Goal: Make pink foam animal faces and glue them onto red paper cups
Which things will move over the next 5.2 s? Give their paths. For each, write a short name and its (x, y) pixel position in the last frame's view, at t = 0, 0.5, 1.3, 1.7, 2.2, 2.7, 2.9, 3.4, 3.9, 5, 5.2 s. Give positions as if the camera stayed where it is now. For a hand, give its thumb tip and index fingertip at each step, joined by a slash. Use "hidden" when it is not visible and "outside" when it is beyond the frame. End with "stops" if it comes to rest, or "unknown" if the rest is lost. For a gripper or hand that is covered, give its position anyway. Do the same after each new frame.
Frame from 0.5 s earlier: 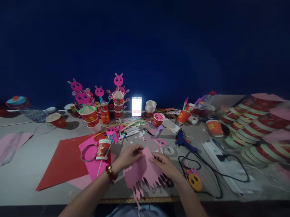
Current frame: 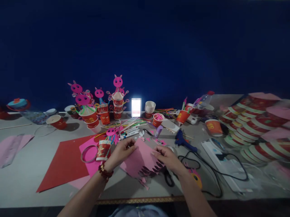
light pink fringed paper sheet: (141, 160) (142, 157) (138, 165) (142, 162) (141, 159) (141, 159) (141, 159) (143, 164) (140, 164) (140, 159) (139, 161)
left hand: (138, 146)/(136, 147) (139, 144)/(139, 143) (141, 151)/(145, 148) (136, 177)/(142, 171) (139, 164)/(138, 167) (136, 164)/(139, 160) (138, 169)/(140, 157) (137, 174)/(143, 172) (128, 166)/(135, 163) (137, 164)/(138, 166) (126, 165)/(135, 162)
right hand: (151, 152)/(156, 157) (150, 147)/(155, 152) (157, 169)/(150, 168) (157, 171)/(151, 170) (152, 162)/(151, 165) (151, 162)/(151, 164) (153, 167)/(151, 166) (159, 173)/(150, 171) (160, 175)/(150, 171) (152, 166)/(152, 166) (154, 167)/(151, 168)

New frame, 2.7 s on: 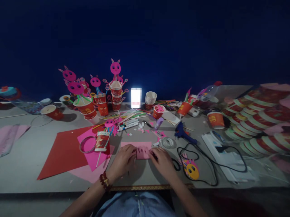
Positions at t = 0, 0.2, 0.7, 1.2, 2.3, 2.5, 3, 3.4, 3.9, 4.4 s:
light pink fringed paper sheet: (140, 150) (140, 151) (142, 155) (138, 156) (139, 150) (138, 153) (136, 153) (136, 154) (137, 152) (137, 151)
left hand: (135, 155)/(138, 151) (136, 160)/(139, 149) (136, 165)/(142, 163) (127, 157)/(134, 155) (135, 156)/(137, 157) (125, 156)/(134, 153) (120, 160)/(126, 160) (121, 160)/(127, 159) (126, 156)/(126, 159) (125, 154)/(125, 157)
right hand: (150, 153)/(150, 155) (152, 158)/(150, 157) (158, 164)/(149, 162) (159, 165)/(149, 161) (150, 157)/(151, 157) (153, 158)/(150, 159) (152, 158)/(150, 159) (151, 158)/(149, 160) (150, 154)/(152, 158) (150, 152)/(151, 155)

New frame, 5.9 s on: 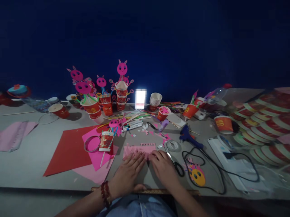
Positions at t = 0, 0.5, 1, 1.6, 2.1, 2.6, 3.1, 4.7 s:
light pink fringed paper sheet: (140, 151) (141, 149) (141, 153) (141, 152) (141, 153) (140, 153) (141, 153) (134, 139)
left hand: (146, 189)/(148, 159) (145, 193)/(147, 159) (129, 183)/(131, 158) (139, 189)/(140, 159) (128, 184)/(129, 160) (127, 183)/(127, 161) (125, 179)/(127, 161) (140, 147)/(138, 143)
right hand: (153, 160)/(148, 157) (150, 170)/(146, 159) (160, 169)/(153, 158) (159, 167)/(152, 157) (160, 168)/(153, 158) (160, 168)/(154, 158) (158, 165)/(155, 156) (146, 151)/(150, 161)

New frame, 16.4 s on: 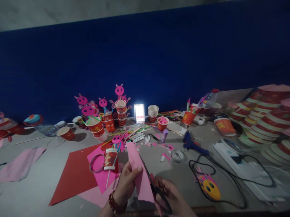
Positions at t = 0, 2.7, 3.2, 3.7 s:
light pink fringed paper sheet: (140, 171) (143, 179) (142, 180) (140, 172)
left hand: (143, 167)/(143, 166) (146, 174)/(145, 168) (145, 175)/(145, 169) (133, 162)/(135, 142)
right hand: (155, 194)/(157, 193) (155, 190)/(157, 188) (154, 190)/(157, 187) (160, 198)/(155, 194)

